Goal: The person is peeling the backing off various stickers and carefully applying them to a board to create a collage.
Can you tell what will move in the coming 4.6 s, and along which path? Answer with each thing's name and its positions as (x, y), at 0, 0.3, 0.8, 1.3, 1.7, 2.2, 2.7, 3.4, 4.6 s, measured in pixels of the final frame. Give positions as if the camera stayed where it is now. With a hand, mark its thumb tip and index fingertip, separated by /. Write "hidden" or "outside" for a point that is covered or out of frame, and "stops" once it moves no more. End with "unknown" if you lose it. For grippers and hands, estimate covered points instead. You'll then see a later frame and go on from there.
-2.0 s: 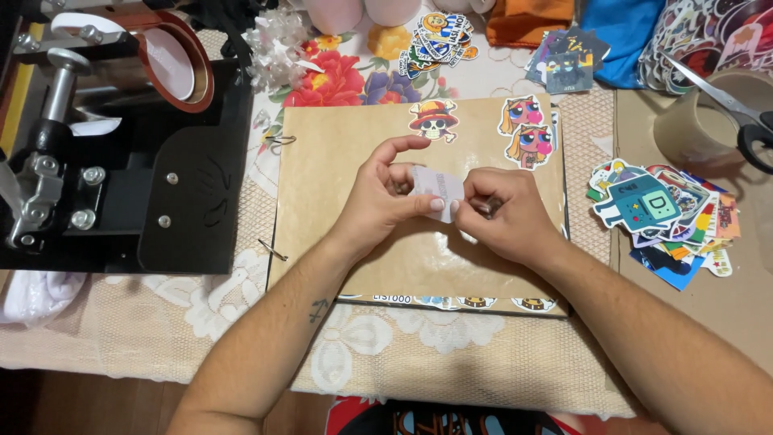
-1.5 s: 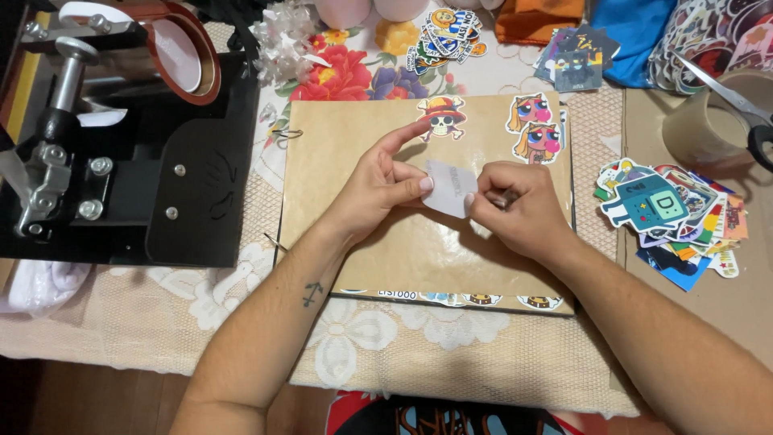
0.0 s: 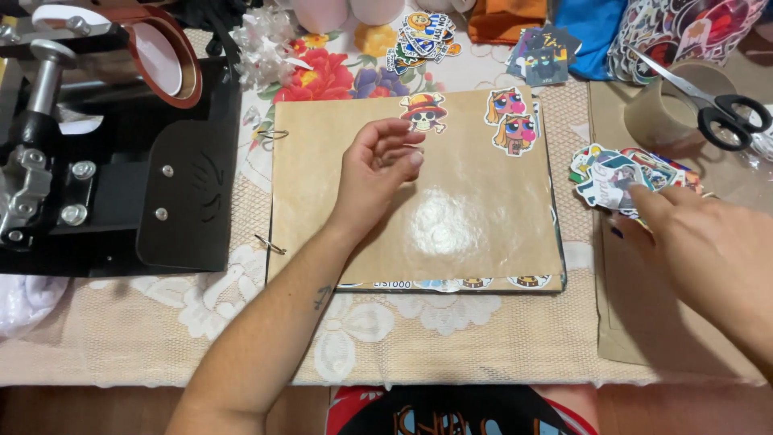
bubblegum doll sticker: (515, 134) (515, 134) (515, 134) (515, 134) (514, 136) (513, 138) (510, 140) (508, 138) (510, 103)
left hand: (420, 157)/(409, 130) (447, 194)/(413, 207) (444, 154)/(439, 151) (518, 156)/(508, 161) (519, 149)/(511, 152) (507, 158)/(526, 115) (506, 152)/(521, 127) (519, 139)/(533, 113) (514, 93)/(506, 103)
right hand: (620, 221)/(642, 204) (441, 184)/(436, 195) (431, 198)/(458, 211) (428, 225)/(450, 225) (426, 228)/(451, 229) (427, 223)/(452, 228) (429, 226)/(457, 232) (428, 225)/(452, 231) (439, 196)/(449, 202)

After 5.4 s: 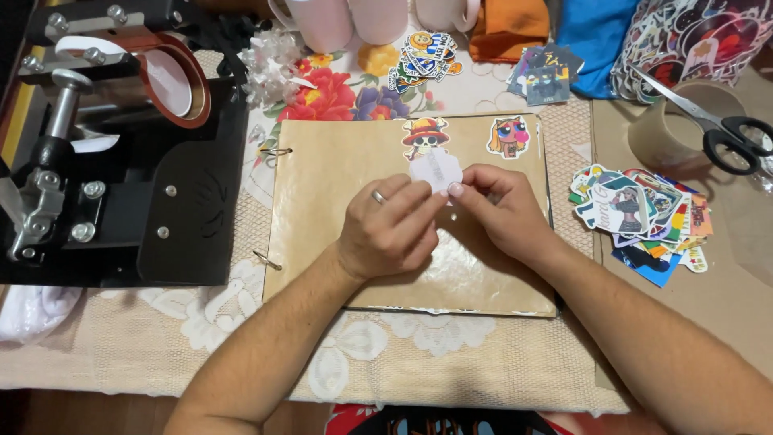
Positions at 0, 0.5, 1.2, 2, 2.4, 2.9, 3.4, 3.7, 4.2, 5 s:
bubblegum doll sticker: (435, 172) (435, 163) (430, 197) (439, 201) (437, 205) (445, 200) (447, 201) (441, 193) (433, 173) (461, 152)
left hand: (430, 212)/(445, 195) (418, 176)/(408, 146) (438, 206)/(425, 177) (432, 202)/(430, 160) (439, 214)/(426, 167) (424, 203)/(428, 152) (439, 211)/(435, 159) (431, 203)/(426, 159) (421, 180)/(407, 143) (403, 169)/(408, 145)
right hand: (452, 184)/(450, 199) (441, 201)/(444, 205) (441, 204)/(455, 227) (447, 207)/(472, 232) (441, 209)/(468, 234) (452, 205)/(478, 225) (447, 212)/(473, 228) (451, 202)/(460, 210) (458, 186)/(457, 171) (486, 161)/(485, 152)

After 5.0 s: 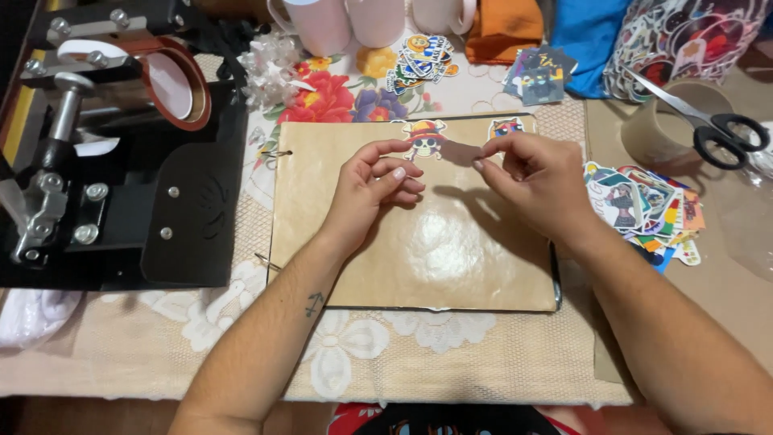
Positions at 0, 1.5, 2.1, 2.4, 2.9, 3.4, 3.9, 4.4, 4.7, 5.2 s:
bubblegum doll sticker: (460, 153) (639, 187) stops
small wad of clear tape: hidden (446, 180) (288, 85) hidden hidden hidden hidden hidden hidden hidden
left hand: (403, 170)/(408, 147) (456, 202)/(443, 162) (282, 85)/(288, 79) (242, 48)/(243, 47) (247, 41)/(248, 39) (241, 47)/(251, 41) (406, 85)/(413, 89) (498, 172)/(497, 164) (506, 141)/(496, 114) (484, 127)/(488, 107)
right hand: (485, 161)/(484, 152) (460, 119)/(397, 134) (479, 120)/(401, 132) (456, 124)/(400, 138) (431, 142)/(397, 145) (422, 153)/(394, 156) (373, 238)/(368, 233) (366, 289)/(380, 279) (372, 292)/(377, 282) (535, 119)/(546, 83)

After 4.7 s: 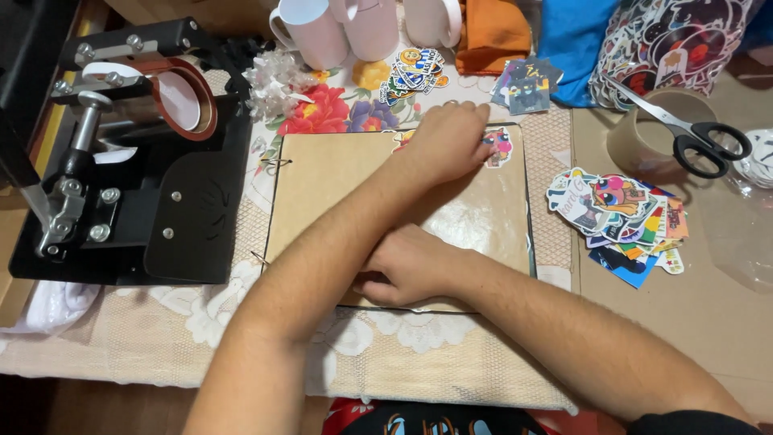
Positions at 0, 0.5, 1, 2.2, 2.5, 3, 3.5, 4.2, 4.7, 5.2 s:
bubblegum doll sticker: (494, 146) (494, 146) (488, 145) (436, 160) (444, 158) (426, 194) (428, 191) (434, 192) (439, 173) (614, 194)
left hand: (490, 147)/(481, 121) (464, 135)/(468, 116) (483, 141)/(490, 111) (413, 186)/(415, 188) (419, 171)/(410, 146) (424, 175)/(426, 181) (429, 191)/(429, 190) (418, 199)/(425, 165) (405, 175)/(410, 142) (369, 152)/(365, 120)
right hand: (351, 291)/(358, 282) (511, 126)/(520, 92) (504, 118)/(498, 123) (458, 172)/(451, 171) (445, 173)/(449, 172) (427, 198)/(430, 201) (433, 191)/(433, 196) (440, 192)/(442, 196) (447, 174)/(445, 174) (612, 214)/(614, 187)

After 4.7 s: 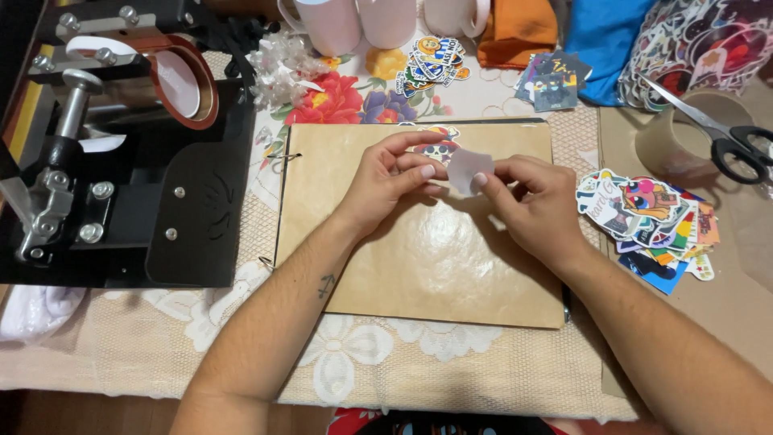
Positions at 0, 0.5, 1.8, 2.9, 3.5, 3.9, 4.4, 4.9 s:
bubblegum doll sticker: (469, 173) (651, 201) (637, 198) stops
straw-hat skull sticker: (437, 145) (437, 145) (410, 143) (446, 126) (409, 154) (415, 150) (420, 152) (416, 156)
left hand: (435, 174)/(440, 138) (395, 148)/(394, 112) (429, 188)/(404, 105) (429, 158)/(414, 117) (432, 156)/(418, 152) (428, 150)/(420, 155) (420, 152)/(423, 157) (428, 161)/(417, 162)
right hand: (480, 174)/(478, 174) (649, 221)/(653, 193) (426, 142)/(433, 137) (481, 101)/(471, 108) (429, 149)/(427, 150) (432, 140)/(432, 143) (440, 141)/(438, 146) (436, 144)/(433, 149)

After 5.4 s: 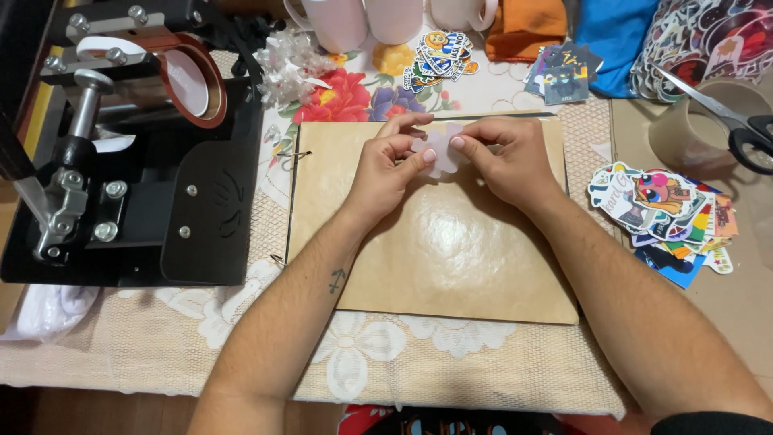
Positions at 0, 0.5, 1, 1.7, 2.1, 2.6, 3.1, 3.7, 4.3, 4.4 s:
straw-hat skull sticker: (438, 150) (437, 148) (443, 148) (443, 145) (469, 113) (684, 174) (685, 201) stops
left hand: (437, 155)/(435, 157) (443, 160)/(430, 153) (434, 153)/(435, 149) (436, 154)/(430, 152) (412, 133)/(428, 123) (427, 148)/(422, 142) (435, 146)/(446, 139) (516, 191)/(502, 144) (492, 295)/(512, 285) (483, 273)/(483, 265)
right hand: (456, 135)/(453, 140) (451, 136)/(451, 142) (459, 131)/(455, 138) (459, 129)/(457, 138) (488, 99)/(482, 104) (703, 186)/(707, 178) (499, 200)/(504, 155) (521, 179)/(519, 156) (622, 135)/(609, 132) (667, 111)/(635, 123)

